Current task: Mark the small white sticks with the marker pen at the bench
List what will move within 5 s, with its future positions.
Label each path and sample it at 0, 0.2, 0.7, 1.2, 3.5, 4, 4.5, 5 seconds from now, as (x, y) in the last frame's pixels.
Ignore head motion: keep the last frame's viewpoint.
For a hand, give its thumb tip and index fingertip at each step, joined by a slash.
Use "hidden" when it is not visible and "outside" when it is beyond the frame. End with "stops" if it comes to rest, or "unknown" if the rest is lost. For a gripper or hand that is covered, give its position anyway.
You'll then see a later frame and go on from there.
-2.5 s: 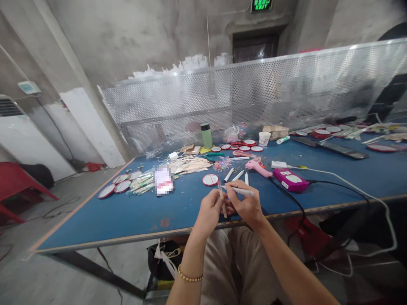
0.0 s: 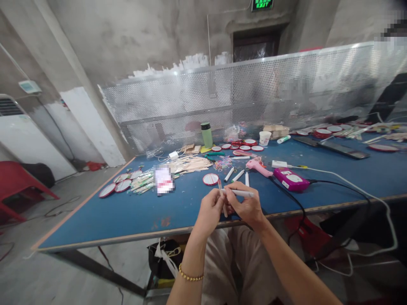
white marker pen: (239, 192) (239, 192) (239, 191) (245, 188) (262, 187) stops
right hand: (228, 189)/(224, 195) (228, 189)/(224, 195) (228, 188)/(226, 194) (234, 184)/(230, 188) unknown

